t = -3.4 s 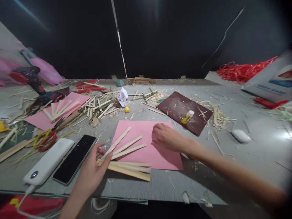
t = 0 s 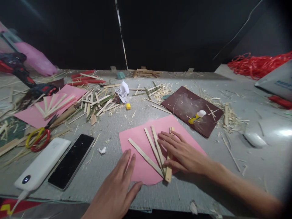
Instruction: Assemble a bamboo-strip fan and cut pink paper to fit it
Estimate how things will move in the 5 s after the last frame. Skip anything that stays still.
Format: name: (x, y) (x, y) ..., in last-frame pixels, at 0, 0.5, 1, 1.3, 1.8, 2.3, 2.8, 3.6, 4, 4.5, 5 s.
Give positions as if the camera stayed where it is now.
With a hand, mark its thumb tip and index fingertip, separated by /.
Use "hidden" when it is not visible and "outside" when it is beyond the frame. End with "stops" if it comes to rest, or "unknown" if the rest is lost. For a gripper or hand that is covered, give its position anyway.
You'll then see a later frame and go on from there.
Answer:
bamboo-strip fan frame: (156, 153) (156, 153) (150, 151) (152, 156) (155, 155) (152, 150) (150, 150) (148, 143) (153, 145) stops
left hand: (138, 180)/(137, 155) (136, 166)/(140, 153) (137, 168)/(137, 149) (137, 168)/(136, 151) (137, 167)/(136, 151) (137, 167)/(136, 151) (135, 166)/(140, 155) (149, 174)/(149, 153) (147, 172)/(150, 154) stops
right hand: (163, 164)/(156, 141) (160, 183)/(155, 156) (153, 177)/(147, 153) (165, 179)/(163, 160) (173, 176)/(169, 165) (166, 170)/(164, 161) (164, 173)/(163, 165) (156, 174)/(147, 152) (158, 172)/(153, 151) (153, 140)/(153, 134) (155, 141)/(152, 129)

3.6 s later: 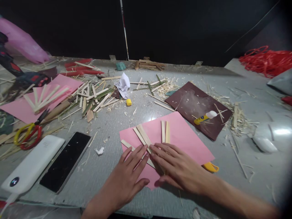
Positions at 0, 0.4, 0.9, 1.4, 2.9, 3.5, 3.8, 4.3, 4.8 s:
bamboo-strip fan frame: (149, 145) (155, 147) (155, 150) (154, 149) (155, 151) (154, 153) (147, 153) stops
pink paper sheet: (161, 145) (161, 145) (161, 145) (161, 145) (161, 145) (157, 150) (151, 151) (150, 148) (150, 148)
left hand: (150, 179)/(151, 156) (148, 177)/(151, 157) (147, 177)/(151, 158) (147, 176)/(151, 157) (158, 183)/(159, 154) (154, 181)/(160, 158) (140, 176)/(151, 159) (158, 182)/(166, 157) (160, 188)/(166, 157)
right hand: (158, 180)/(149, 155) (160, 178)/(156, 154) (155, 141)/(155, 135) (157, 142)/(154, 129) (158, 140)/(154, 137) (176, 147)/(166, 139) (180, 152)/(171, 145) (178, 147)/(172, 146) (176, 147)/(169, 144)

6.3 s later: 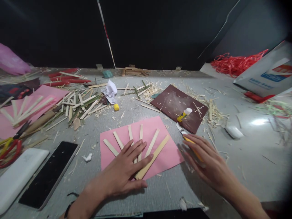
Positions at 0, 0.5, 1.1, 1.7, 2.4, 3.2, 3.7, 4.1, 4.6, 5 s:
left hand: (148, 189)/(155, 156) (149, 196)/(154, 153) (150, 192)/(155, 154) (127, 180)/(121, 148) (126, 182)/(123, 149) (92, 167)/(107, 165) (94, 162)/(107, 168) (152, 189)/(152, 163) (152, 175)/(154, 153) (152, 195)/(159, 153)
right hand: (186, 154)/(180, 143) (167, 155)/(158, 146) (166, 154)/(158, 146) (155, 178)/(144, 169) (144, 187)/(135, 180) (166, 160)/(157, 155) (168, 156)/(159, 151) (168, 149)/(162, 146) (167, 147)/(161, 145) (171, 143)/(161, 133)

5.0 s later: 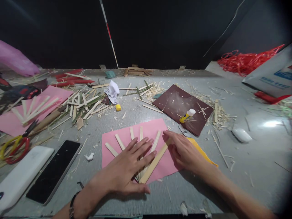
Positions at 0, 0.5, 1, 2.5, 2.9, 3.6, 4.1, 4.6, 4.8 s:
left hand: (151, 198)/(160, 156) (152, 197)/(162, 161) (154, 194)/(162, 159) (155, 193)/(160, 159) (155, 194)/(160, 158) (155, 198)/(161, 159) (147, 192)/(148, 156) stops
right hand: (173, 145)/(163, 135) (172, 146)/(163, 137) (171, 146)/(162, 136) (169, 147)/(159, 136) (166, 153)/(154, 137) (163, 153)/(153, 137) (167, 153)/(155, 140) (166, 149)/(157, 135) (167, 147)/(159, 133)

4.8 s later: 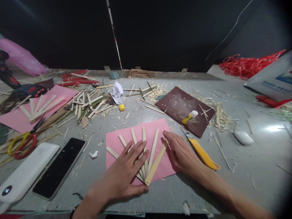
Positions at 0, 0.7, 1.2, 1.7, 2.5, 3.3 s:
left hand: (149, 191)/(152, 154) (103, 159)/(116, 156) (92, 157)/(105, 166) (98, 156)/(111, 155) (148, 182)/(150, 176) unknown
right hand: (170, 147)/(162, 133) (160, 173)/(148, 161) (161, 208)/(146, 185) (162, 202)/(148, 182) (159, 176)/(150, 171) (160, 176)/(152, 167)

